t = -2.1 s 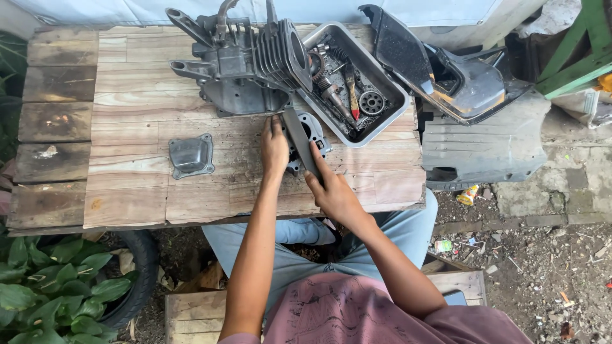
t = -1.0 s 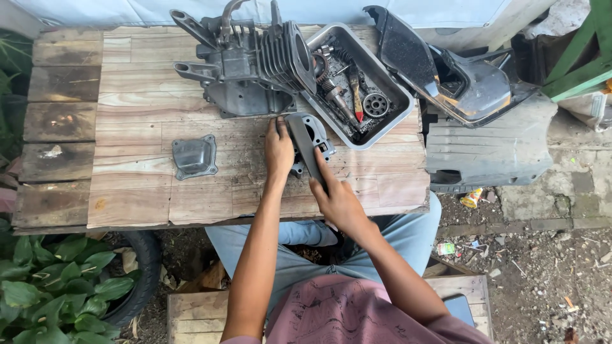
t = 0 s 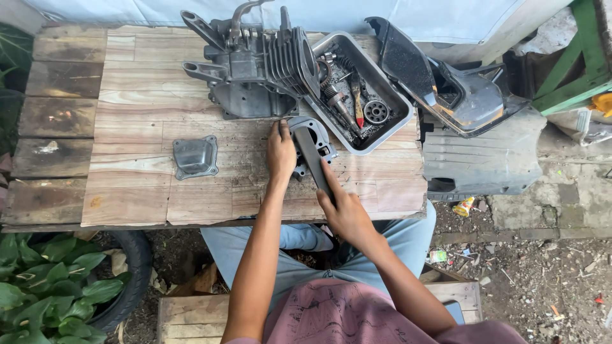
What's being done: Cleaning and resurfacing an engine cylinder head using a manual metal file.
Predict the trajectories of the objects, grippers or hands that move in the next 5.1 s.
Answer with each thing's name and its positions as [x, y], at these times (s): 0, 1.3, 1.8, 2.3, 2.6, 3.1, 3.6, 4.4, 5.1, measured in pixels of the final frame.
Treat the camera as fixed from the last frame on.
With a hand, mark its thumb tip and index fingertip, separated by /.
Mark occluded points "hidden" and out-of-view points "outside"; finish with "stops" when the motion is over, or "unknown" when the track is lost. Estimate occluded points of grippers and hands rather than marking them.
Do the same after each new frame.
long dark-handled wire brush: [316, 166] [312, 156] [312, 153] [320, 168] [318, 162] [314, 155] [321, 175] [314, 157] [319, 149]
right hand: [316, 192]/[319, 161] [316, 183]/[315, 150] [316, 176]/[317, 145] [322, 196]/[324, 163] [321, 187]/[323, 155] [318, 183]/[320, 149] [324, 203]/[325, 169] [319, 183]/[319, 150] [321, 174]/[321, 142]

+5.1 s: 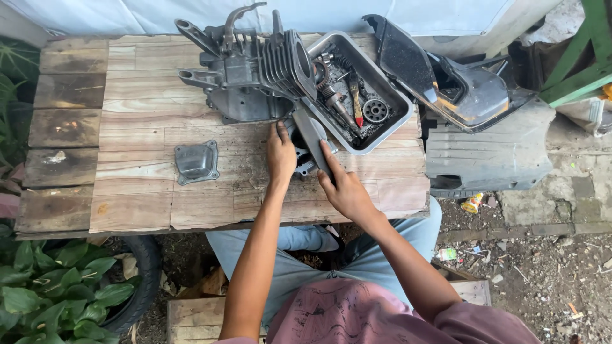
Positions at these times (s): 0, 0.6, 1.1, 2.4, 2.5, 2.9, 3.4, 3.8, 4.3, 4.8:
long dark-handled wire brush: [317, 150] [320, 149] [338, 180] [352, 165] [353, 166] [355, 167] [355, 166] [354, 163] [353, 162] [350, 160]
small finned engine cylinder: [309, 146] [308, 145] [308, 147] [304, 154] [299, 153] [293, 153] [303, 146] [308, 144] stops
left hand: [281, 124]/[279, 119] [283, 125]/[285, 123] [285, 125]/[287, 123] [295, 149]/[285, 127] [290, 152]/[281, 128] [282, 159]/[273, 133] [297, 145]/[293, 120] [300, 143]/[299, 127] [309, 145]/[313, 139] [306, 152]/[310, 142]
right hand: [320, 175]/[319, 142] [322, 173]/[322, 142] [341, 205]/[342, 172] [352, 194]/[359, 170] [353, 194]/[359, 171] [355, 194]/[361, 174] [355, 192]/[361, 174] [356, 188]/[361, 172] [355, 187]/[360, 171] [353, 188]/[356, 169]

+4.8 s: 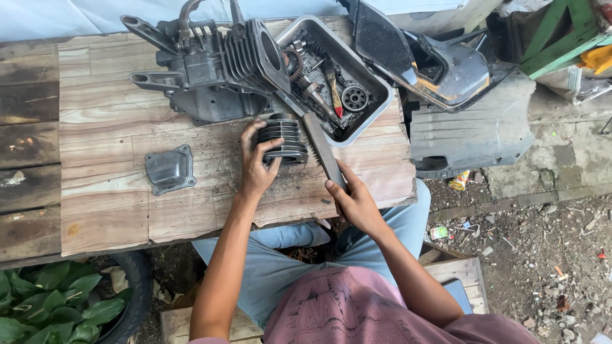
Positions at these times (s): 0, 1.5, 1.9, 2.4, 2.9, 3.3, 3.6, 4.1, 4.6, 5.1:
long dark-handled wire brush: [325, 154] [298, 156] [293, 143] [307, 136] [309, 132] [282, 147] [297, 135] [313, 132] [319, 138] [320, 151]
left hand: [281, 148]/[283, 138] [271, 143]/[284, 114] [272, 144]/[277, 110] [291, 153]/[258, 109] [305, 159]/[270, 119] [305, 157]/[267, 117] [306, 156]/[268, 118] [304, 156]/[268, 116] [297, 154]/[266, 108] [291, 154]/[267, 110]
right hand: [329, 183]/[332, 162] [307, 184]/[307, 151] [300, 173]/[299, 139] [314, 170]/[316, 136] [305, 164]/[310, 127] [294, 177]/[293, 141] [302, 170]/[303, 135] [313, 165]/[318, 131] [320, 166]/[327, 134] [317, 175]/[324, 143]

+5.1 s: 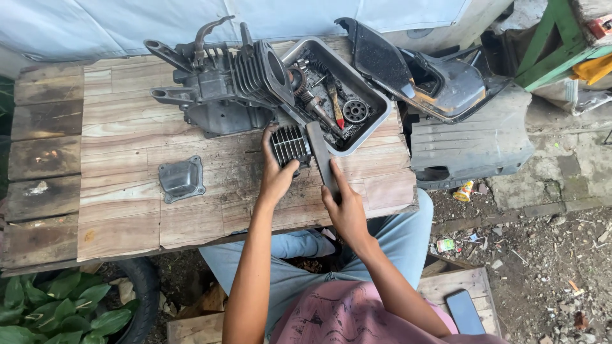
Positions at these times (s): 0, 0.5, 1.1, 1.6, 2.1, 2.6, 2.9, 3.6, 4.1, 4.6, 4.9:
long dark-handled wire brush: [324, 162] [321, 154] [318, 153] [316, 147] [314, 145] [315, 147] [321, 162] [314, 148] [315, 147] [316, 149] [325, 173]
left hand: [297, 166]/[274, 125] [295, 166]/[273, 124] [305, 132]/[283, 129] [291, 131]/[283, 126] [290, 132]/[283, 127] stops
right hand: [322, 185]/[328, 155] [320, 181]/[328, 150] [319, 181]/[326, 151] [315, 177]/[323, 147] [313, 175]/[321, 144] [315, 176]/[321, 146] [317, 188]/[324, 159] [313, 178]/[321, 149] [315, 177]/[322, 148] [315, 178]/[323, 149] [323, 199]/[330, 170]

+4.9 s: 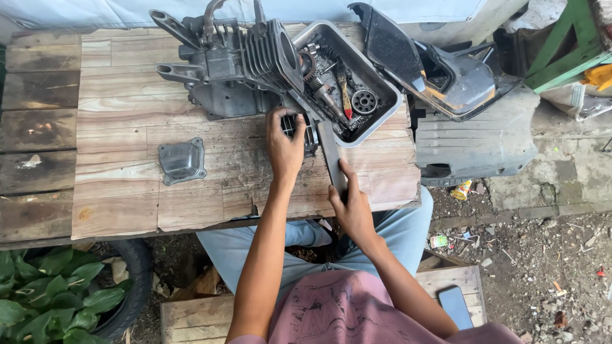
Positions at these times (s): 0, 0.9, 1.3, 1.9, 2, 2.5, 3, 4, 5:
long dark-handled wire brush: [333, 161] [348, 150] [334, 155] [333, 156] [329, 145] [331, 154] [333, 156] [330, 144] [329, 137]
right hand: [330, 187]/[338, 157] [351, 175]/[353, 152] [339, 172]/[337, 154] [336, 174]/[337, 153] [333, 166]/[335, 144] [327, 174]/[334, 146] [329, 175]/[334, 149] [329, 170]/[334, 141] [328, 166]/[334, 137]

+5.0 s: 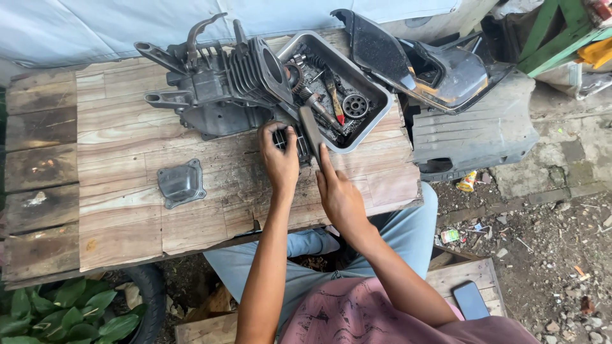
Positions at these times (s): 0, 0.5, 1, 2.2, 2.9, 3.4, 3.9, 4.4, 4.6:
long dark-handled wire brush: [317, 146] [318, 145] [317, 143] [321, 159] [322, 163] [322, 164] [320, 159] [315, 145] [325, 166]
right hand: [318, 175]/[322, 146] [319, 176]/[323, 146] [319, 171]/[322, 142] [323, 186]/[325, 157] [323, 188]/[325, 159] [321, 189]/[324, 159] [321, 186]/[323, 156] [319, 176]/[322, 147] [325, 192]/[328, 164]

